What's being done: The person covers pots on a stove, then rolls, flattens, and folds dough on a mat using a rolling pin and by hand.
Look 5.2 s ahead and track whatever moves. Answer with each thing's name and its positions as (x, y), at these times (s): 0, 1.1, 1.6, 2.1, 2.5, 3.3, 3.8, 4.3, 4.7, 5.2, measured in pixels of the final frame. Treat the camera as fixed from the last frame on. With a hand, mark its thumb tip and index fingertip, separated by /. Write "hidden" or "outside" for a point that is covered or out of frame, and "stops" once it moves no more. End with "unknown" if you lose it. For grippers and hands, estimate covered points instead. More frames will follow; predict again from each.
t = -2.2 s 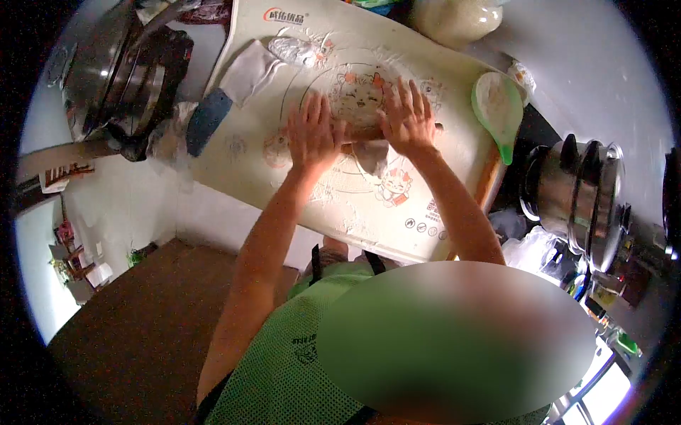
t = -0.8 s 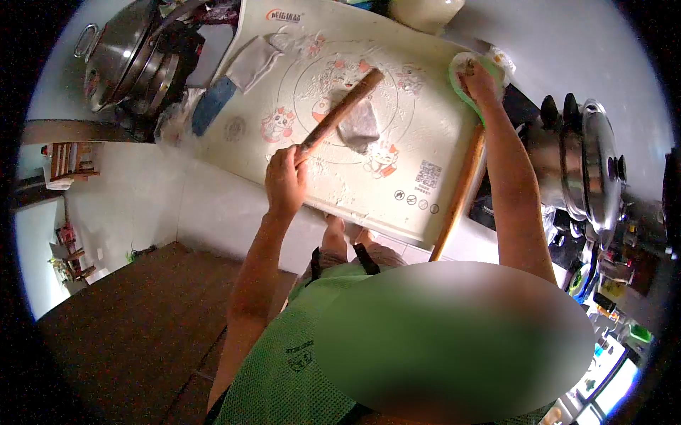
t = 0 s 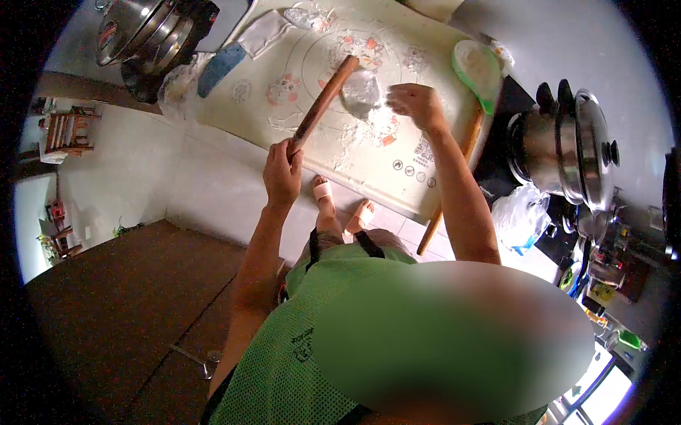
short wooden rolling pin: (322, 105) (360, 127) (367, 135) (353, 78) (354, 66) (361, 76) (360, 77) (352, 82) (358, 83) (357, 89)
flattened piece of dough: (362, 93) (363, 98) (368, 110) (362, 106) (363, 98) stops
green plastic flour scoop: (477, 70) (477, 70) (477, 70) (477, 70) (477, 70) (477, 70) (477, 70) (463, 57) (455, 61) (463, 66)
long wooden rolling pin: (466, 151) (466, 151) (466, 151) (466, 151) (466, 151) (480, 156) (488, 145) (488, 84) stops
left hand: (299, 152)/(289, 141) (348, 136)/(330, 109) (345, 146)/(346, 127) (343, 65)/(333, 60) (343, 48)/(338, 50) (339, 75)/(330, 62) (342, 86)/(332, 68) (334, 72)/(328, 72) (349, 91)/(340, 70) (345, 97)/(339, 82)
right hand: (394, 91)/(388, 90) (388, 127)/(403, 98) (405, 138)/(411, 119) (376, 63)/(387, 51) (384, 50)/(392, 36) (470, 158)/(489, 152) (480, 145)/(495, 141) (445, 88)/(453, 82) (420, 70)/(430, 72) (486, 77)/(474, 84)

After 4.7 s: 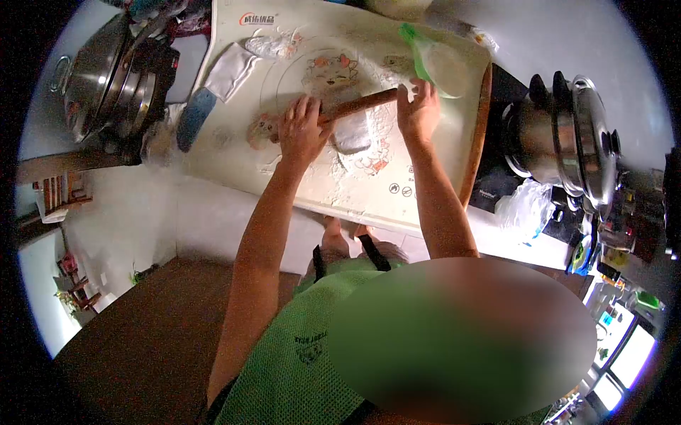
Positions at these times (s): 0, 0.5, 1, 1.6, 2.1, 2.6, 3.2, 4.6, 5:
short wooden rolling pin: (338, 112) (339, 117) (312, 95) (281, 105) (292, 116) (343, 149) (372, 165) (346, 143) (312, 105)
flattened piece of dough: (351, 123) (351, 123) (351, 123) (351, 123) (351, 123) (354, 125) (355, 129) (349, 123) (340, 113)
green plastic flour scoop: (437, 66) (446, 67) (458, 68) stops
left hand: (331, 122)/(317, 101) (328, 128)/(318, 113) (300, 125)/(290, 119) (277, 139)/(264, 133) (282, 150)/(271, 145) (335, 162)/(326, 156) (364, 177)/(346, 154) (348, 161)/(317, 139) (290, 88)/(266, 77)
right hand: (401, 86)/(411, 84) (472, 77)/(460, 83) (475, 76)/(485, 60) (400, 57)/(395, 55) (374, 116)/(372, 108) (382, 165)/(371, 152) (387, 142)/(388, 115) (359, 123)/(354, 90) (312, 66)/(307, 51)

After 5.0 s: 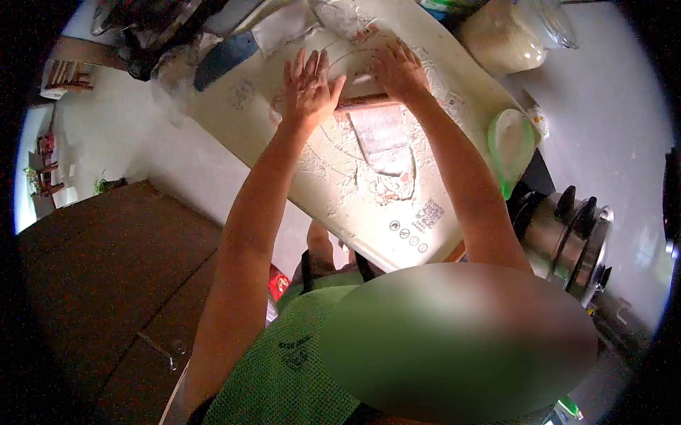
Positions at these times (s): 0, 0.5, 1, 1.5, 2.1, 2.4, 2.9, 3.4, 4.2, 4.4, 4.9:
short wooden rolling pin: (354, 105) (380, 169) (350, 108) (341, 69) (360, 119) (362, 155) (376, 178) (373, 142) (369, 149) (352, 112) (354, 127)
flattened piece of dough: (378, 127) (386, 140) (380, 135) (377, 114) (379, 124) (378, 129) (385, 141) (384, 132) (388, 141) (382, 134) (383, 127)
left hand: (342, 78)/(323, 53) (355, 188)/(353, 164) (344, 117)/(318, 90) (320, 61)/(313, 48) (332, 113)/(315, 89) (348, 169)/(325, 138) (360, 200)/(341, 172) (358, 142)/(333, 117) (358, 179)/(338, 153) (338, 120)/(314, 90) (350, 149)/(334, 120)
right hand: (374, 65)/(377, 47) (409, 171)/(416, 145) (376, 85)/(382, 58) (360, 27)/(370, 21) (390, 82)/(398, 62) (382, 128)/(396, 94) (403, 177)/(420, 147) (393, 111)/(403, 78) (390, 139)/(406, 104) (365, 80)/(374, 47) (385, 115)/(396, 81)

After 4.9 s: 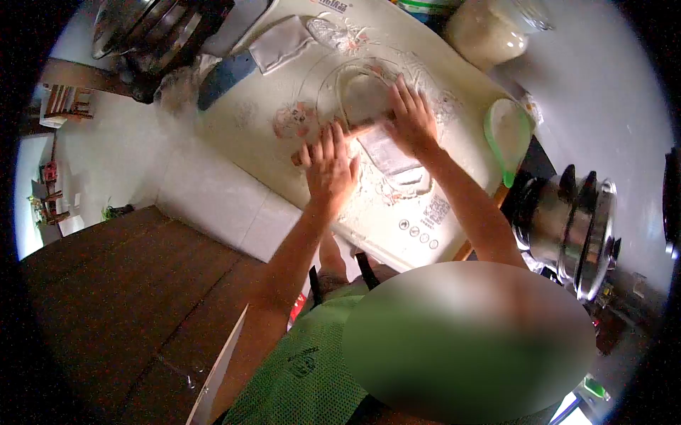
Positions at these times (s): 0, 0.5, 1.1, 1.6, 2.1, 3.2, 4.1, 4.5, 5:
short wooden rolling pin: (355, 132) (382, 124) (402, 154) (412, 177) (427, 214) (354, 90) (382, 134) (409, 147) (318, 136)
flattened piece of dough: (383, 130) (392, 141) (394, 142) (399, 153) (404, 166) (386, 140) (392, 133) (349, 132) (341, 129)
left hand: (354, 153)/(336, 126) (355, 142)/(354, 126) (397, 160)/(371, 130) (398, 170)/(376, 144) (405, 227)/(407, 205) (326, 68)/(320, 67) (365, 91)/(361, 88) (297, 124)/(300, 121) (303, 116)/(319, 80)
right hand: (383, 118)/(391, 84) (407, 113)/(411, 103) (399, 141)/(408, 107) (408, 139)/(416, 114) (445, 210)/(445, 186) (357, 51)/(359, 40) (396, 141)/(399, 129) (404, 181)/(419, 175) (320, 158)/(332, 146)

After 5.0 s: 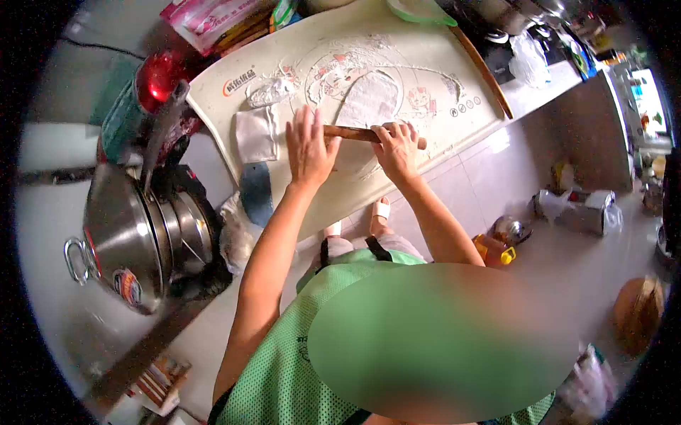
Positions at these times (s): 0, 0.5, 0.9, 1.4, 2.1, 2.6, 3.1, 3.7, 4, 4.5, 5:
short wooden rolling pin: (360, 135) (373, 111) (378, 90) (368, 126) (357, 136) (370, 124) (387, 86) (387, 77) (389, 86) (404, 57) (403, 56)
flattened piece of dough: (364, 115) (366, 113) (372, 107) (368, 116) (364, 121) (369, 118) (370, 110) (374, 103) (377, 102) (376, 97) (376, 96)
left hand: (338, 138)/(317, 110) (364, 87)/(349, 64) (374, 49)/(366, 35) (338, 124)/(343, 108) (343, 123)/(334, 98) (343, 126)/(344, 109) (379, 58)/(372, 42) (377, 53)/(371, 41) (372, 83)/(367, 58) (388, 33)/(383, 26) (381, 39)/(374, 29)
right hand: (375, 144)/(372, 129) (381, 98)/(403, 77) (394, 63)/(414, 49) (399, 144)/(403, 126) (371, 140)/(396, 119) (401, 138)/(403, 127) (403, 75)/(418, 62) (402, 73)/(419, 60) (414, 99)/(418, 86) (422, 50)/(435, 46) (418, 60)/(429, 47)

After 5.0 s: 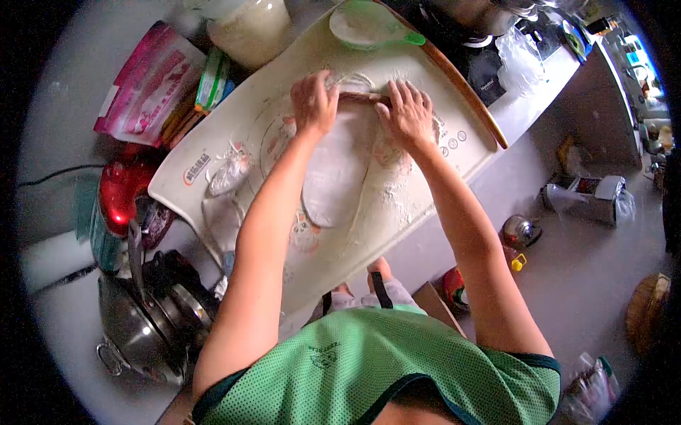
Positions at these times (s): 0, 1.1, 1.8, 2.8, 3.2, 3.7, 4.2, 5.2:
short wooden rolling pin: (364, 98) (436, 90) (436, 90) (428, 94) (336, 152) (324, 189) (317, 217) (353, 144)
flattened piece of dough: (339, 156) (334, 157) (330, 160) (330, 160) (331, 161) (326, 166) (317, 188) (333, 167)
left hand: (332, 85)/(323, 74) (299, 206)/(290, 198) (381, 269)/(387, 229) (279, 199)/(250, 178) (323, 139)/(312, 114) (310, 176)/(296, 148) (295, 197)/(282, 174) (339, 108)/(329, 85)
right hand: (380, 103)/(393, 82) (371, 149)/(397, 124) (367, 180)/(393, 158) (439, 114)/(447, 102) (362, 172)/(358, 152) (338, 210)/(359, 179) (335, 221)/(358, 194) (368, 159)/(381, 127)

